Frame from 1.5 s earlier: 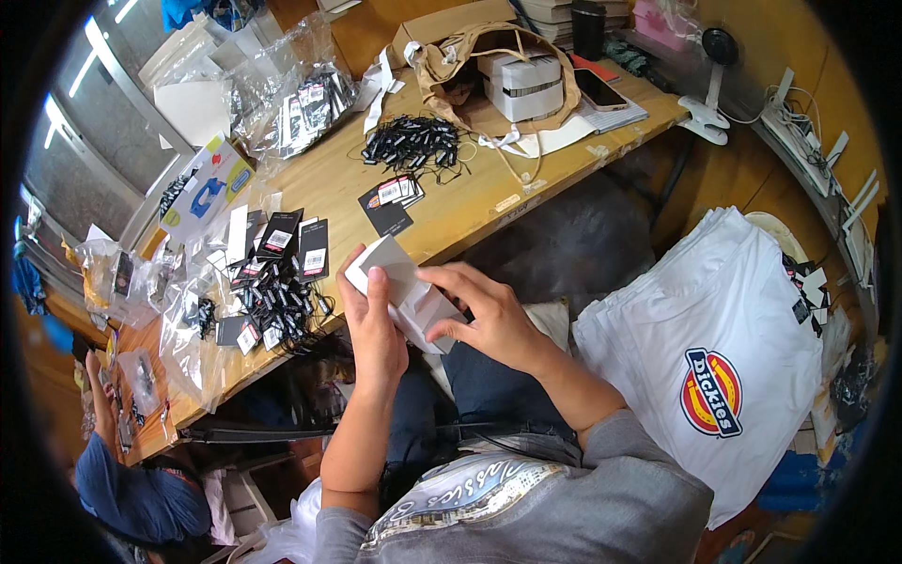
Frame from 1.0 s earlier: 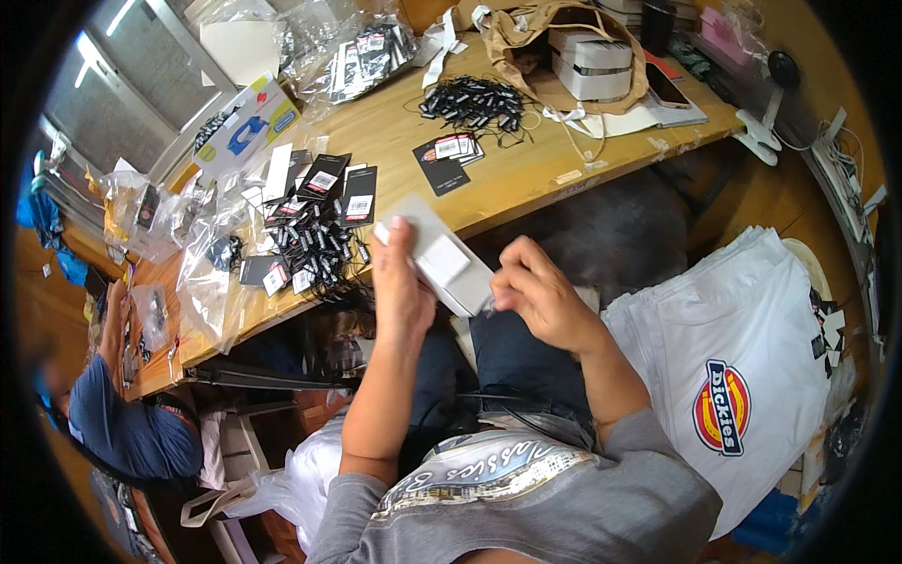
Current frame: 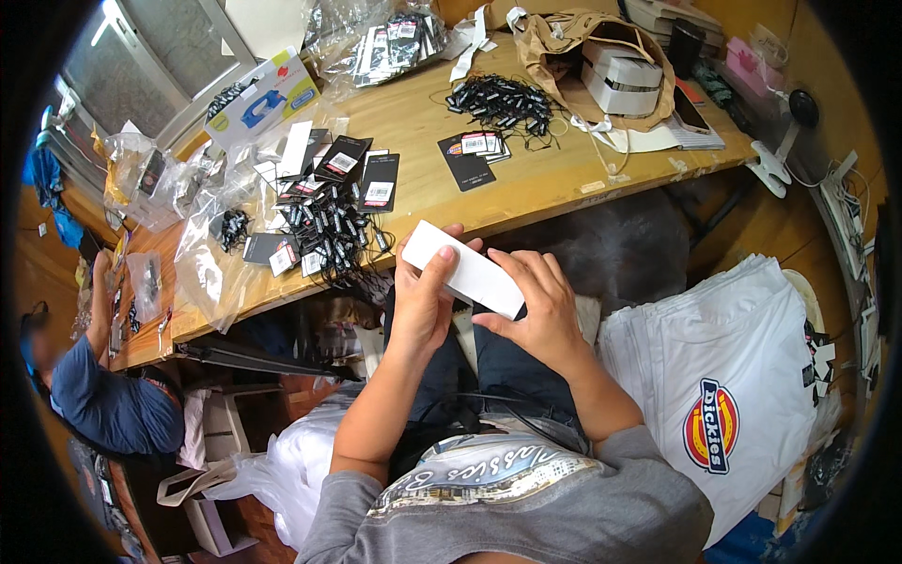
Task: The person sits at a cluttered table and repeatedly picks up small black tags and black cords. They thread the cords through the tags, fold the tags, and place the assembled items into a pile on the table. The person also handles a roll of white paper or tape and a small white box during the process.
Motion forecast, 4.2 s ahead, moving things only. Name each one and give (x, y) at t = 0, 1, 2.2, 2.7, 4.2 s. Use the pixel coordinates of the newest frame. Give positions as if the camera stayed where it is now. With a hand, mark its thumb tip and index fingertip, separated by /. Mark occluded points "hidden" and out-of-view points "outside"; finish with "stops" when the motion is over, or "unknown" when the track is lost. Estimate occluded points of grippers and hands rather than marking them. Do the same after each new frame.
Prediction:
stack of white tags: (462, 269) (469, 282) (457, 323) (461, 332) (312, 342)
white paper band: (472, 288) (487, 299) (514, 304) (510, 296) (538, 343)
left hand: (451, 248)/(432, 227) (480, 276)/(435, 238) (446, 295)/(477, 284) (449, 299)/(491, 292) (268, 327)/(294, 289)
right hand: (488, 306)/(500, 257) (502, 314)/(501, 273) (559, 246)/(555, 264) (516, 265)/(512, 270) (535, 362)/(537, 355)

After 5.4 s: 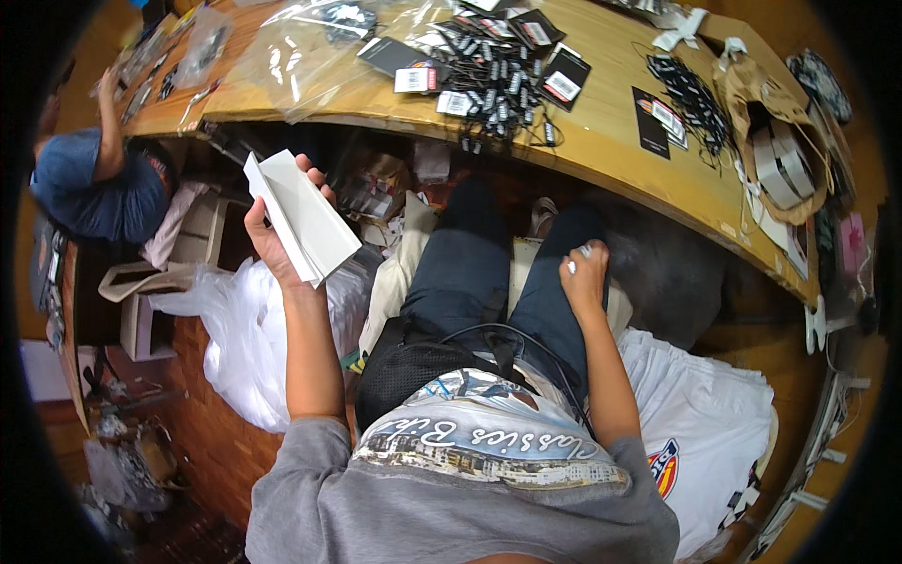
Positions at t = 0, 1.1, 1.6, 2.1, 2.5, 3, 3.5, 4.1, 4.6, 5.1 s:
stack of white tags: (303, 219) (582, 244) (613, 255) (761, 178) (743, 145) stops
black Dickies tag: (651, 124) (651, 124) (651, 124) (651, 124) (651, 124) (651, 124) (635, 129) (623, 105) (638, 98) (622, 97)
long white tag: hidden hidden hidden hidden hidden hidden hidden hidden (655, 100) (607, 131)
left hand: (257, 201)/(294, 156) (579, 270)/(607, 235) (604, 290)/(626, 325) (610, 263)/(648, 244) (582, 263)/(609, 245) (588, 259)/(613, 246) (628, 122)/(605, 63) (613, 77)/(603, 72) (609, 72)/(630, 82) (608, 79)/(592, 55)
right hand: (567, 260)/(571, 251) (596, 255)/(603, 195) (618, 322)/(635, 321) (750, 212)/(780, 192) (740, 180)/(749, 150) (643, 95)/(645, 81) (629, 98)/(635, 86) (756, 165)/(753, 160) (660, 163)/(661, 151) (655, 122)/(659, 108)

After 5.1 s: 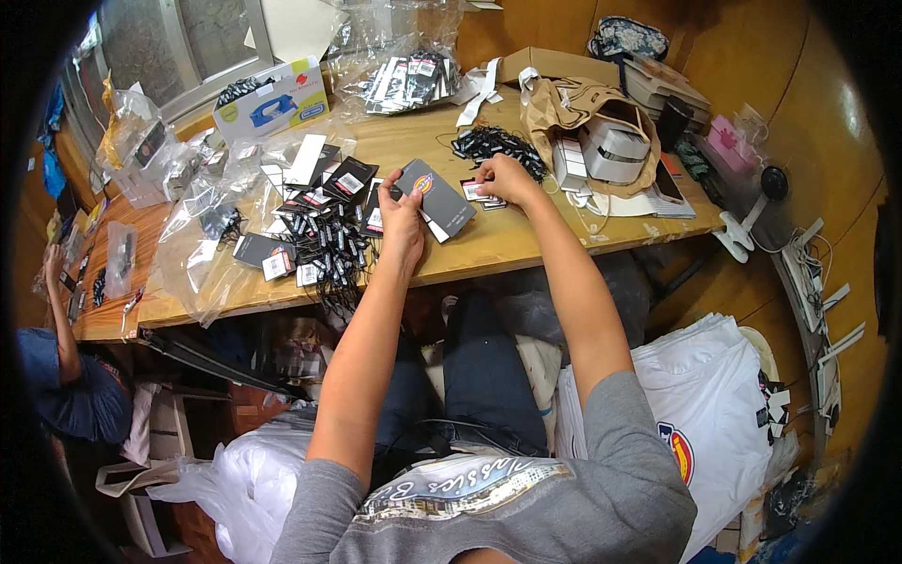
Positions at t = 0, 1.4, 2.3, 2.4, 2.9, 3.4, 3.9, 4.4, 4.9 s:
black Dickies tag: (434, 196) (453, 206) (449, 210) (448, 213) (448, 214) (449, 213) (438, 207) (434, 206) (431, 202)
long white tag: (437, 230) (448, 242) (436, 244) (435, 248) (435, 248) (437, 248) (435, 243) stops
stack of black Dickies tags: hidden hidden hidden hidden (608, 148) (610, 151) (623, 161) (610, 158) (619, 158)
left hand: (418, 189)/(400, 173) (440, 191)/(425, 185) (433, 193)/(420, 185) (432, 196)/(419, 187) (433, 195)/(420, 188) (434, 197)/(421, 186) (422, 190)/(406, 186) (415, 191)/(398, 184) (413, 188)/(396, 185)
right hand: (480, 193)/(479, 179) (617, 156)/(628, 145) (602, 173)/(612, 169) (594, 175)/(606, 173) (605, 143)/(624, 144) (610, 151)/(629, 149) (624, 169)/(642, 162) (620, 173)/(614, 137) (630, 169)/(630, 145)

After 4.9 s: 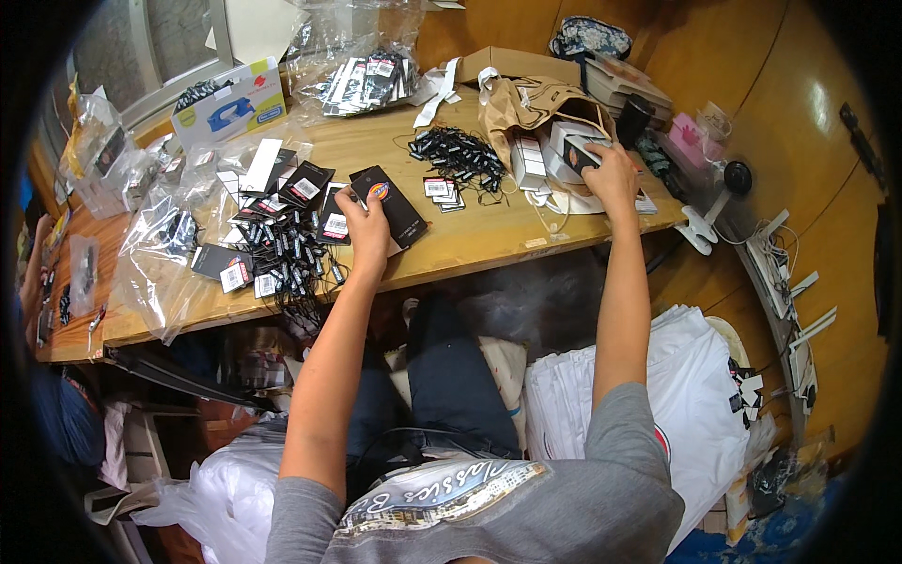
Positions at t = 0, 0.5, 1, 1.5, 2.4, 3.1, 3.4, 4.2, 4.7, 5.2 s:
black Dickies tag: (389, 206) (334, 206) (362, 233) (359, 265) (357, 285) (389, 288) (398, 285) (416, 302) (422, 306) (425, 309)
long white tag: (392, 245) (358, 245) (364, 280) (361, 310) (356, 327) (374, 324) (379, 321) (390, 315) stops
stack of black Dickies tags: (581, 158) (410, 196) (397, 213) stops
small barcode tag: (437, 186) (437, 186) (437, 186) (437, 186) (437, 186) (438, 179) (438, 181) (420, 296) (426, 302) (430, 304)
black cord with plastic seal: hidden hidden hidden hidden hidden hidden hidden (469, 174) (499, 145) (512, 101)
left hand: (371, 192)/(354, 189) (315, 206)/(289, 201) (341, 213)/(334, 196) (342, 248)/(337, 232) (340, 269)/(337, 252) (375, 273)/(371, 259) (384, 271)/(384, 263) (406, 282)/(406, 277) (412, 287)/(413, 280) (419, 291)/(418, 282)
right hand: (592, 169)/(593, 144) (434, 220)/(423, 193) (443, 192)/(437, 186) (395, 227)/(393, 191) (402, 212)/(427, 200) (435, 187)/(441, 167) (445, 172)/(446, 161) (473, 176)/(469, 173) (495, 129)/(497, 122) (515, 92)/(509, 91)

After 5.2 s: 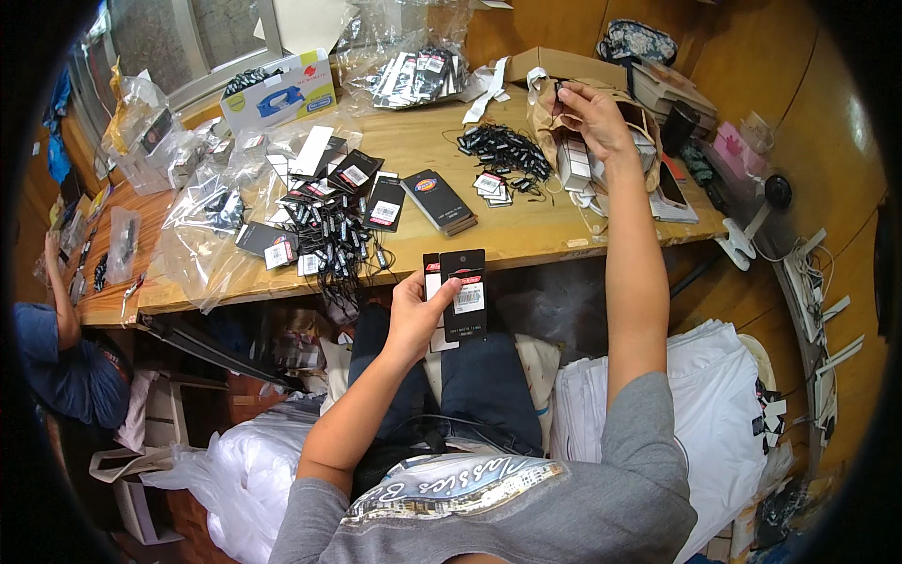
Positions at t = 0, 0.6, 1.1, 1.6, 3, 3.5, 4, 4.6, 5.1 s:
black Dickies tag: (464, 299) (501, 324) (453, 372) (420, 328) (426, 326) (436, 326) (437, 324) (429, 324) (409, 337)
long white tag: (435, 303) (474, 306) (428, 349) (393, 332) (395, 328) hidden hidden hidden hidden
small barcode tag: (469, 295) (507, 327) (456, 371) (425, 325) (444, 317) hidden hidden hidden hidden
black cord with plastic seal: (558, 102) (518, 238) (528, 275) (463, 307) (450, 320) (440, 320) (430, 320) hidden hidden
left hand: (459, 281)/(459, 272) (499, 315)/(505, 306) (456, 359)/(459, 349) (417, 315)/(410, 302) (414, 327)/(420, 304) (426, 340)/(433, 316) (416, 328)/(423, 318) (410, 337)/(419, 322) (405, 340)/(395, 335)
right hand: (561, 92)/(556, 91) (517, 214)/(520, 202) (619, 197)/(597, 184) (474, 302)/(470, 291) (452, 318)/(458, 319) (447, 325)/(454, 325) (442, 332)/(451, 329) (437, 341)/(443, 337) (414, 356)/(428, 353)

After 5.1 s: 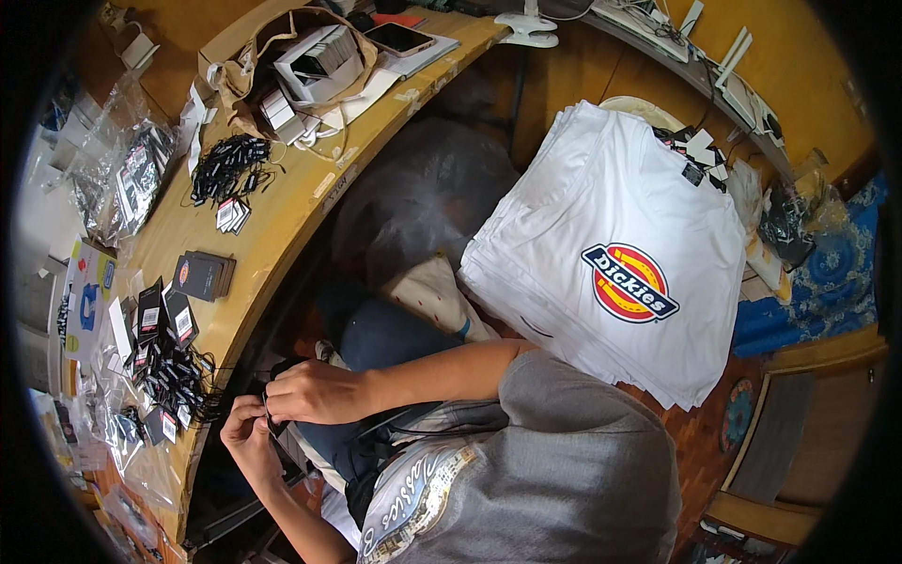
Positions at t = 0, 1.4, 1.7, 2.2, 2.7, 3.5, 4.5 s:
black Dickies tag: (268, 409) (304, 407) (284, 406) (297, 421) (311, 440) (311, 424) (292, 464)
long white tag: hidden (311, 419) (280, 410) (297, 428) (309, 444) (308, 427) (292, 468)
black cord with plastic seal: hidden (311, 397) (295, 400) (295, 384) (294, 387) (304, 391) (284, 433)
left hand: (269, 412)/(265, 413) (247, 396)/(244, 381) (234, 406)/(228, 393) (273, 400)/(254, 384) (283, 403)/(259, 393) (301, 406)/(269, 382) (203, 378)/(233, 355)
right hand: (282, 422)/(287, 410) (316, 368)/(305, 366) (323, 394)/(320, 383) (305, 383)/(306, 378) (306, 385)/(309, 380) (312, 389)/(317, 384) (293, 430)/(288, 421)

